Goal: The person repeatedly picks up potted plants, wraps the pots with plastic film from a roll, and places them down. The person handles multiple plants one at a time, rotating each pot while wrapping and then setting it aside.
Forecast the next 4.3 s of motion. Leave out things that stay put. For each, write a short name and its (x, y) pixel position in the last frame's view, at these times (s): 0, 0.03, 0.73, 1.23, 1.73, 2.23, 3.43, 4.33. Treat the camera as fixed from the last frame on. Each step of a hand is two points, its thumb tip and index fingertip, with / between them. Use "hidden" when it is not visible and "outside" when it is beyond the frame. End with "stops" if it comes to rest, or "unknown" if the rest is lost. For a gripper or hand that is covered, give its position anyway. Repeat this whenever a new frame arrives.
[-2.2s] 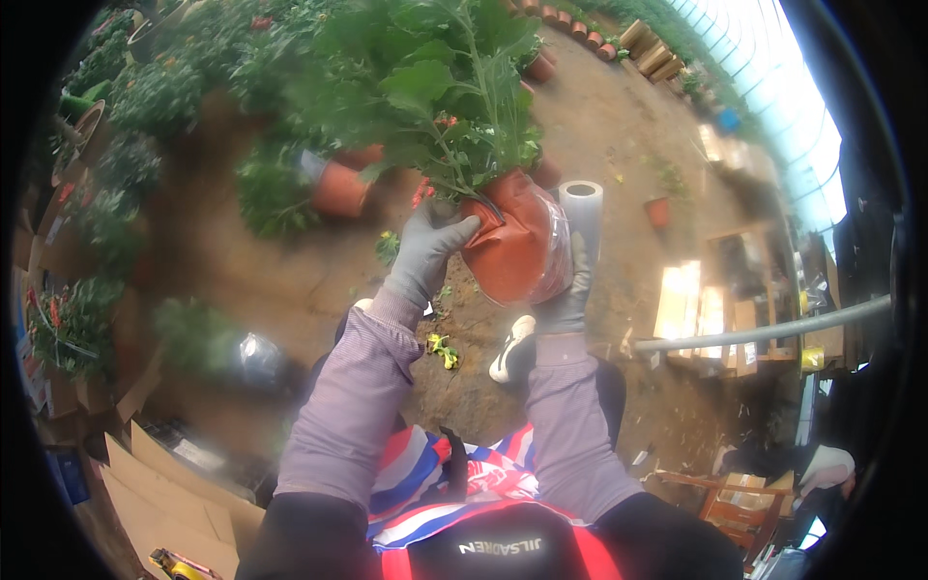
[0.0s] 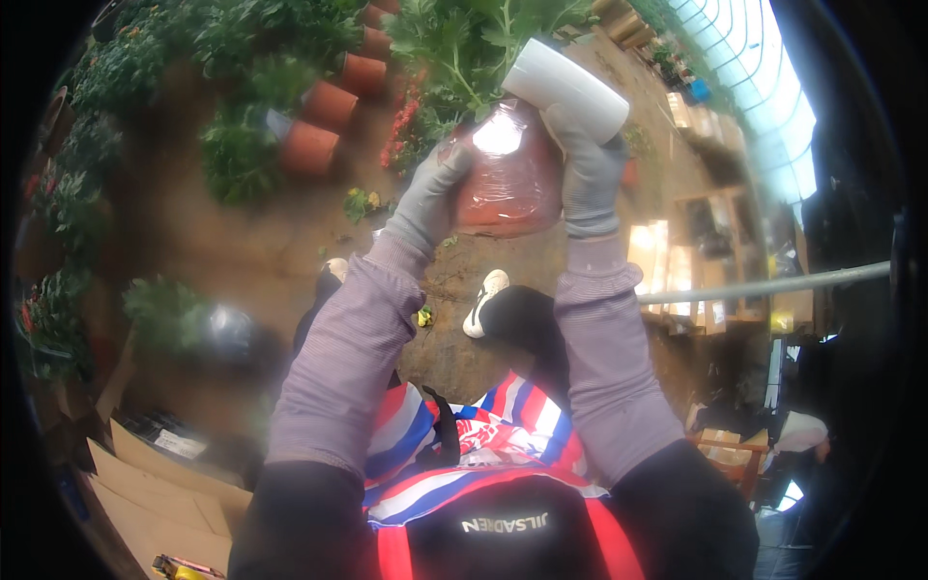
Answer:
leafy plant in orange pot: (505, 167) (505, 167) (466, 135) (492, 161) (491, 158) (490, 150) (249, 279) (245, 266)
roll of plastic film: (567, 90) (566, 89) (473, 290) (547, 106) (535, 72) hidden hidden hidden
white printed paper label: hidden hidden hidden (376, 242) (376, 242) (376, 242) (320, 231) (238, 239)
left hand: (470, 147)/(496, 131) (472, 147)/(497, 130) (423, 113)/(445, 101) (488, 146)/(467, 110) (468, 158)/(468, 118) (419, 155)/(448, 135) (248, 318)/(237, 303) (251, 262)/(227, 274)
right hand: (547, 136)/(561, 110) (548, 132)/(561, 108) (468, 293)/(490, 240) (555, 121)/(565, 99) (530, 112)/(534, 77) (523, 170)/(534, 161) (349, 243)/(355, 242) (261, 245)/(266, 258)

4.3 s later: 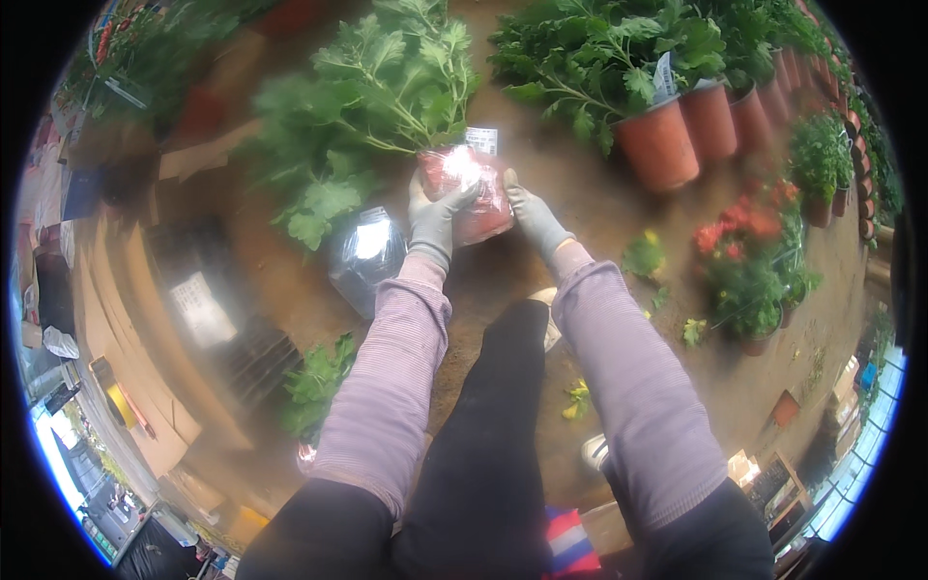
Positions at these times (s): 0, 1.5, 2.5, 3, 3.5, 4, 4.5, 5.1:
leafy plant in orange pot with handwriting: (657, 142) (648, 321) (752, 438) (776, 482) (804, 490) (817, 458) (815, 440) (815, 428)
white printed paper label: (663, 78) (653, 252) (687, 383) (671, 384) (656, 385) stops
left hand: (476, 188)/(430, 164) (630, 284)/(620, 286) (740, 394)/(731, 383) (785, 536)/(809, 510) unknown
right hand: (502, 174)/(489, 184) (688, 344)/(738, 310) (690, 459)/(669, 394) (774, 448)/(783, 394) (799, 472)/(819, 404) (801, 492)/(828, 426) (797, 475)/(819, 424) (787, 472)/(808, 417)

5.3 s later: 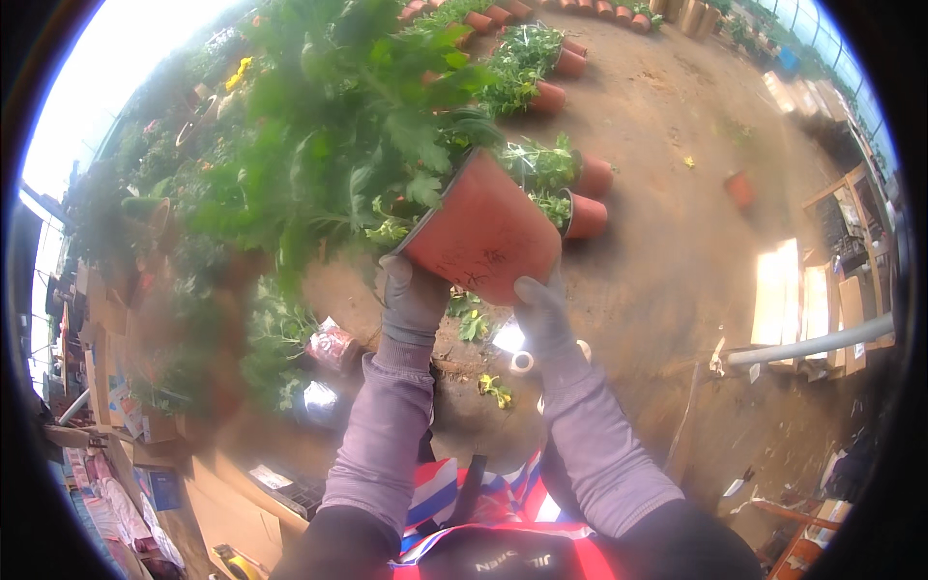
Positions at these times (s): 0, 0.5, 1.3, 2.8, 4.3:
leafy plant in orange pot with handwriting: (481, 229) (480, 282) (493, 294) (489, 292) (502, 313)
left hand: (412, 261)/(435, 213) (414, 260)/(457, 243) (456, 248)/(463, 251) (454, 268)/(467, 255) (467, 282)/(479, 270)
right hand: (531, 270)/(537, 219) (517, 235)/(507, 238) (531, 241)/(523, 226) (501, 234)/(507, 221) (524, 249)/(516, 239)

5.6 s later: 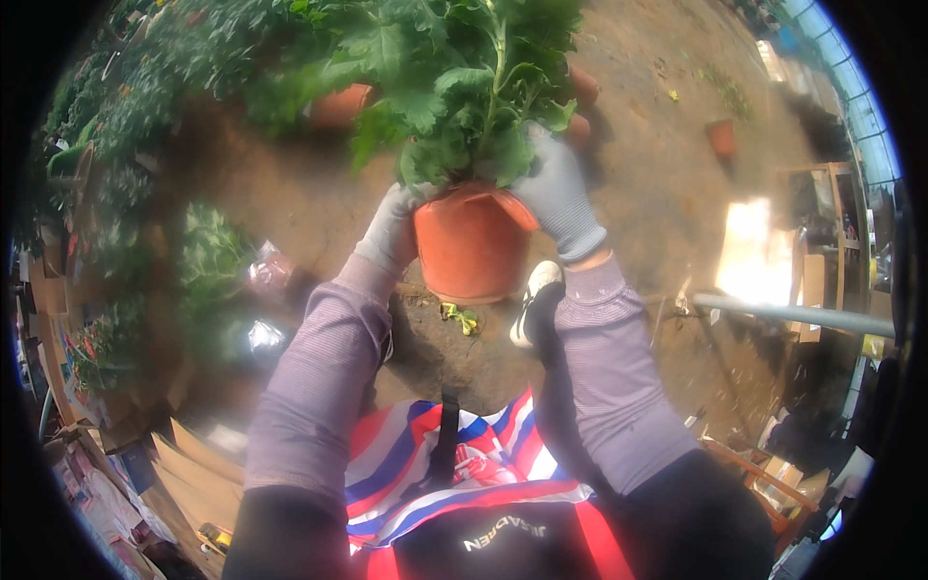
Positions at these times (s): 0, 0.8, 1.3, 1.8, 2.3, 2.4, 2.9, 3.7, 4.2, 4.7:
leafy plant in orange pot with handwriting: (471, 241) (476, 230) (462, 255) (462, 256) (459, 262) (461, 266) (468, 269) (460, 274) (458, 275) (452, 275)
left hand: (432, 181)/(451, 168) (440, 185)/(444, 154) (441, 210)/(446, 177) (438, 202)/(445, 172) (440, 209)/(448, 172) (439, 212)/(448, 175) (442, 214)/(459, 174) (432, 211)/(446, 172) (429, 211)/(449, 185) (420, 214)/(440, 197)
right hand: (496, 164)/(502, 134) (496, 171)/(518, 132) (518, 168)/(509, 156) (559, 167)/(556, 163) (543, 176)/(531, 166) (541, 176)/(530, 167) (545, 176)/(536, 158) (545, 170)/(539, 148) (572, 170)/(561, 160) (577, 159)/(580, 155)

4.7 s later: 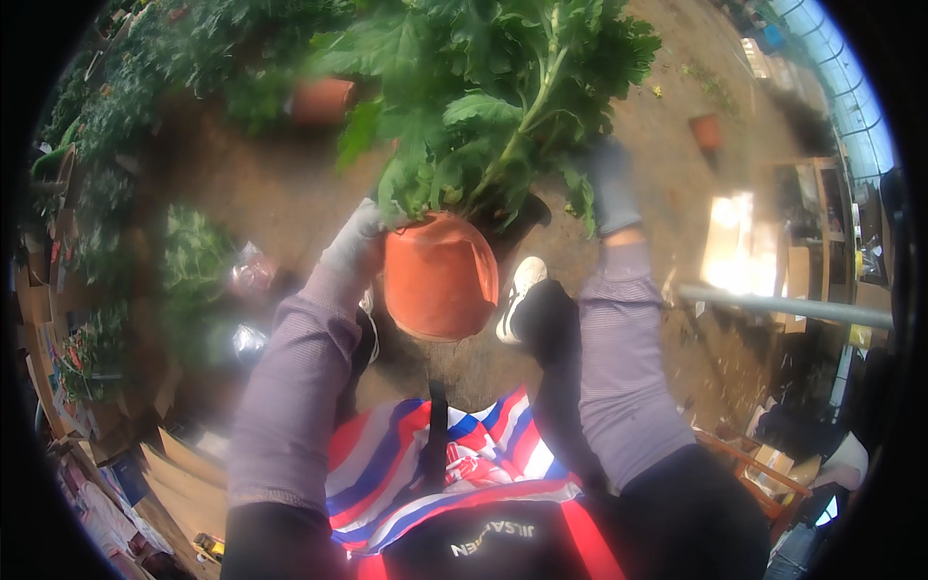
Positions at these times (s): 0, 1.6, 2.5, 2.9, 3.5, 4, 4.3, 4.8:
leafy plant in orange pot with handwriting: (439, 273) (439, 224) (440, 195) (389, 168) (384, 164) (392, 143) (392, 141) (391, 185)
roll of plastic film: hidden (472, 290) (472, 290) (472, 286) (375, 342) (336, 359) (313, 336) (397, 256)
left hand: (406, 211)/(426, 194) (393, 182)/(399, 154) (384, 159)/(402, 146) (271, 145)/(311, 107) (302, 142)/(315, 124) (321, 131)/(333, 109) (330, 133)/(341, 112) (374, 135)/(397, 125)
right hand: (562, 155)/(565, 150) (437, 181)/(474, 105) (511, 129)/(485, 106) (475, 299)/(470, 267) (430, 334)/(421, 283) (389, 331)/(393, 309) (380, 273)/(393, 242) (314, 145)/(315, 123)

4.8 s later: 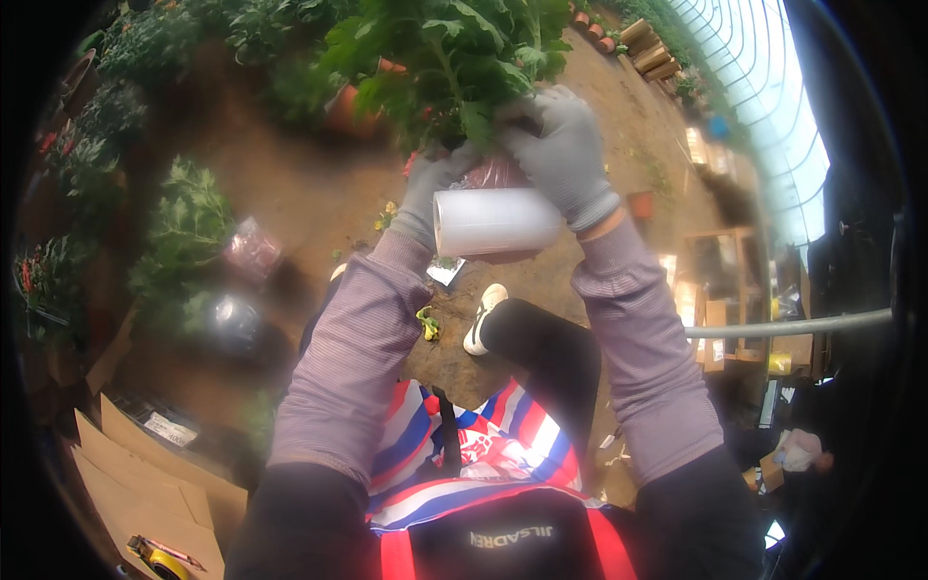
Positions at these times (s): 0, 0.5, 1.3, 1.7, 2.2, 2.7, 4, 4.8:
leafy plant in orange pot with handwriting: (493, 177) (514, 171) (484, 184) (502, 191) (512, 208) (497, 171) (513, 191) (522, 235)
roll of plastic film: (496, 222) (473, 212) (508, 248) (575, 113) (545, 113) (485, 295) (592, 163) (655, 171)
left hand: (470, 143)/(474, 143) (487, 144)/(493, 144) (442, 154)/(452, 142) (456, 162)/(470, 149) (461, 131)/(483, 124) (457, 142)/(466, 130) (458, 162)/(461, 158) (490, 195)/(492, 167)
right hand: (500, 127)/(501, 115) (524, 125)/(540, 99) (514, 266)/(515, 252) (583, 131)/(574, 121) (547, 139)/(543, 114) (482, 328)/(504, 286) (581, 189)/(564, 163) (604, 200)/(618, 170)

